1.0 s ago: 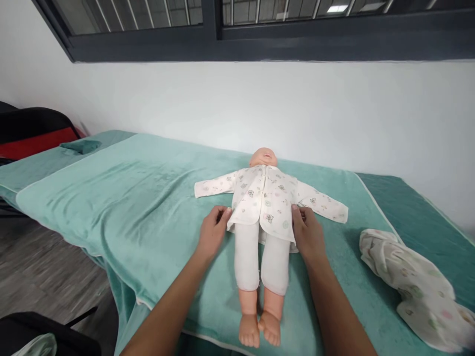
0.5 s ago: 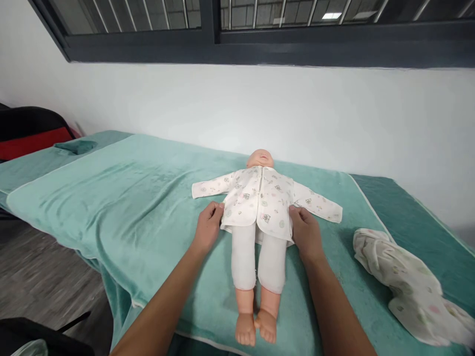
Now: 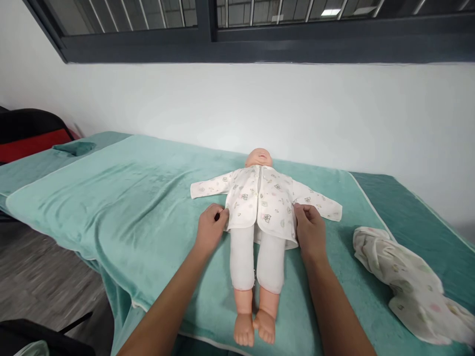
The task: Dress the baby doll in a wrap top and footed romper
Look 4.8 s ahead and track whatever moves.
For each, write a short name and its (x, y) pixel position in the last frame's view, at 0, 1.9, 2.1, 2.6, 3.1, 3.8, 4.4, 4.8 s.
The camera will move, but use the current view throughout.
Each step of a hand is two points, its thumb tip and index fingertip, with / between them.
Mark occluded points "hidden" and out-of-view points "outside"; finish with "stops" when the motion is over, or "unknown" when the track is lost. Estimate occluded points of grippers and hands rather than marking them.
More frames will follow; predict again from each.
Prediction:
baby doll: (258, 222) (262, 203) stops
white printed wrap top: (260, 198) (262, 185) (260, 185) (261, 185) (265, 187) (277, 203) stops
white printed romper pants: (408, 282) (408, 282) (408, 282) (408, 282) (408, 282) (404, 279) (322, 235) (285, 210)
left hand: (226, 209)/(223, 219) (237, 183)/(231, 174) (217, 180)/(213, 175) (205, 176)/(204, 173) (216, 186)/(208, 174) (229, 208)/(237, 208) (293, 246)/(298, 204) (293, 237)/(282, 220)

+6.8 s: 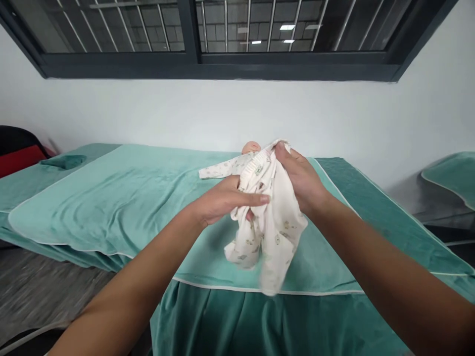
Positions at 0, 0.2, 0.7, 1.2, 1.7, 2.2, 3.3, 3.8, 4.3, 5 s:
white printed romper pants: (269, 213) (244, 214) (247, 203) (257, 201) (252, 222) (257, 241) (252, 214) (250, 216) (247, 219) (253, 217)
left hand: (271, 196)/(267, 194) (245, 169)/(249, 167) (246, 178)/(253, 174) (255, 178)/(265, 181) (263, 201)/(266, 208) (264, 219)/(267, 221) (261, 192)/(256, 189) (263, 190)/(257, 192) (256, 186)/(251, 186) (257, 188)/(256, 189)
right hand: (276, 144)/(262, 159) (248, 190)/(245, 196) (255, 168)/(243, 181) (271, 165)/(255, 173) (269, 203)/(264, 202) (270, 224)/(264, 221) (274, 195)/(276, 194) (255, 194)/(258, 196) (255, 202)/(252, 200) (255, 201)/(254, 201)

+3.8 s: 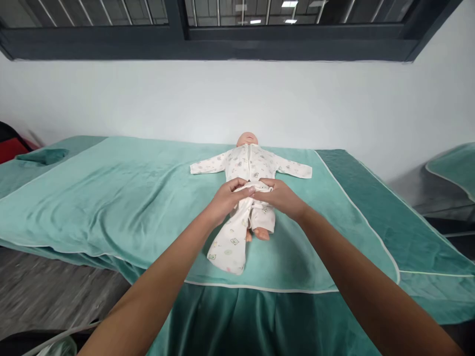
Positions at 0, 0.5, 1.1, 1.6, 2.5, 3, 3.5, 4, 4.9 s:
white printed romper pants: (242, 218) (240, 220) (246, 218) (256, 213) (250, 219) (253, 238) (247, 238) (246, 231) (242, 219)
left hand: (256, 189)/(251, 189) (249, 183)/(244, 183) (250, 185)/(250, 186) (260, 201)/(258, 196) (244, 198)/(246, 199) (242, 247)/(242, 244) (232, 236)/(232, 237) (225, 215)/(225, 215) (221, 195)/(218, 193)
right hand: (248, 192)/(252, 194) (248, 202)/(245, 199) (248, 201)/(247, 200) (252, 188)/(253, 187) (242, 203)/(244, 201) (249, 213)/(248, 211) (244, 218)/(248, 215) (240, 221)/(246, 216) (241, 211)/(244, 210)

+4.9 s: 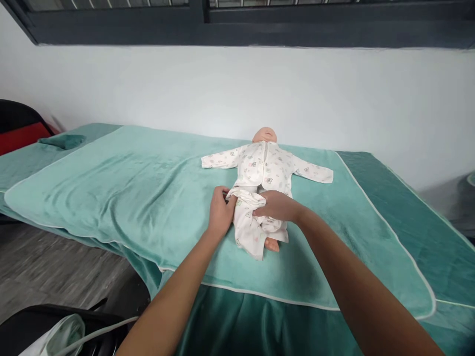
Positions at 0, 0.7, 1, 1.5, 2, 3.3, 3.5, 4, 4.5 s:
white printed wrap top: (264, 165) (264, 165) (264, 165) (264, 165) (264, 165) (264, 165) (264, 165) (267, 158) (297, 173)
white printed romper pants: (255, 221) (253, 218) (254, 212) (253, 213) (252, 213) (256, 212) (260, 212) stops
left hand: (233, 194)/(229, 191) (235, 207)/(235, 215) (236, 193)/(232, 199) (232, 205)/(229, 215) (237, 231)/(238, 231) (227, 200)/(228, 196) (236, 178)/(237, 176) (256, 177)/(257, 179) (208, 170)/(207, 175)
right hand: (253, 212)/(257, 212) (253, 206)/(252, 204) (254, 196)/(251, 198) (258, 197)/(250, 192) (255, 199)/(255, 201) (264, 196)/(264, 193) (279, 179)/(283, 180) (271, 176)/(273, 182) (335, 196)/(336, 188)

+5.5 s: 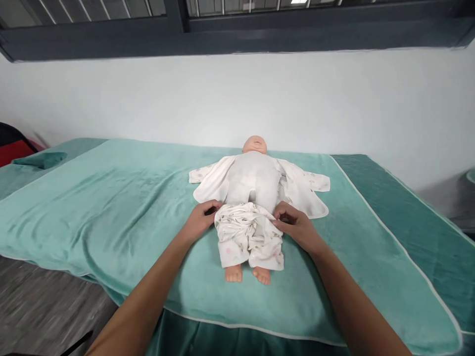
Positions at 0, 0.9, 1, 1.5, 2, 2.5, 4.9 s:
white printed romper pants: (249, 233) (252, 233) (251, 233) (252, 225) (251, 221) (254, 219) (248, 219)
left hand: (224, 213)/(224, 214) (225, 211)/(223, 218) (227, 213)/(224, 219) (225, 201)/(219, 201) (229, 182)/(230, 182) (233, 181)/(237, 178) unknown
right hand: (270, 220)/(276, 221) (281, 201)/(284, 207) (279, 198)/(282, 204) (285, 186)/(287, 192) (272, 197)/(278, 199) (274, 184)/(277, 186) (265, 204)/(256, 201)

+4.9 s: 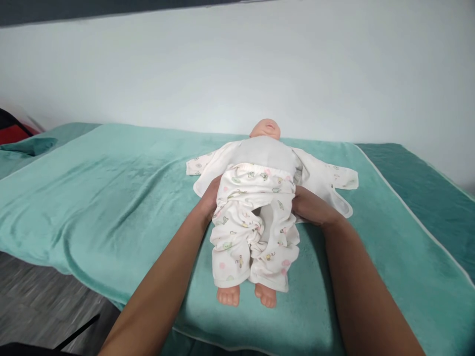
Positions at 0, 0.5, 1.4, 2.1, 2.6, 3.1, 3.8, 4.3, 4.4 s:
right hand: (278, 205)/(266, 200) (287, 192)/(280, 193) (289, 181)/(291, 170) (291, 181)/(294, 170) (291, 172)/(285, 167) (282, 158)/(284, 160) (281, 151)/(284, 155) (277, 146)/(281, 154) (278, 143)/(283, 151)

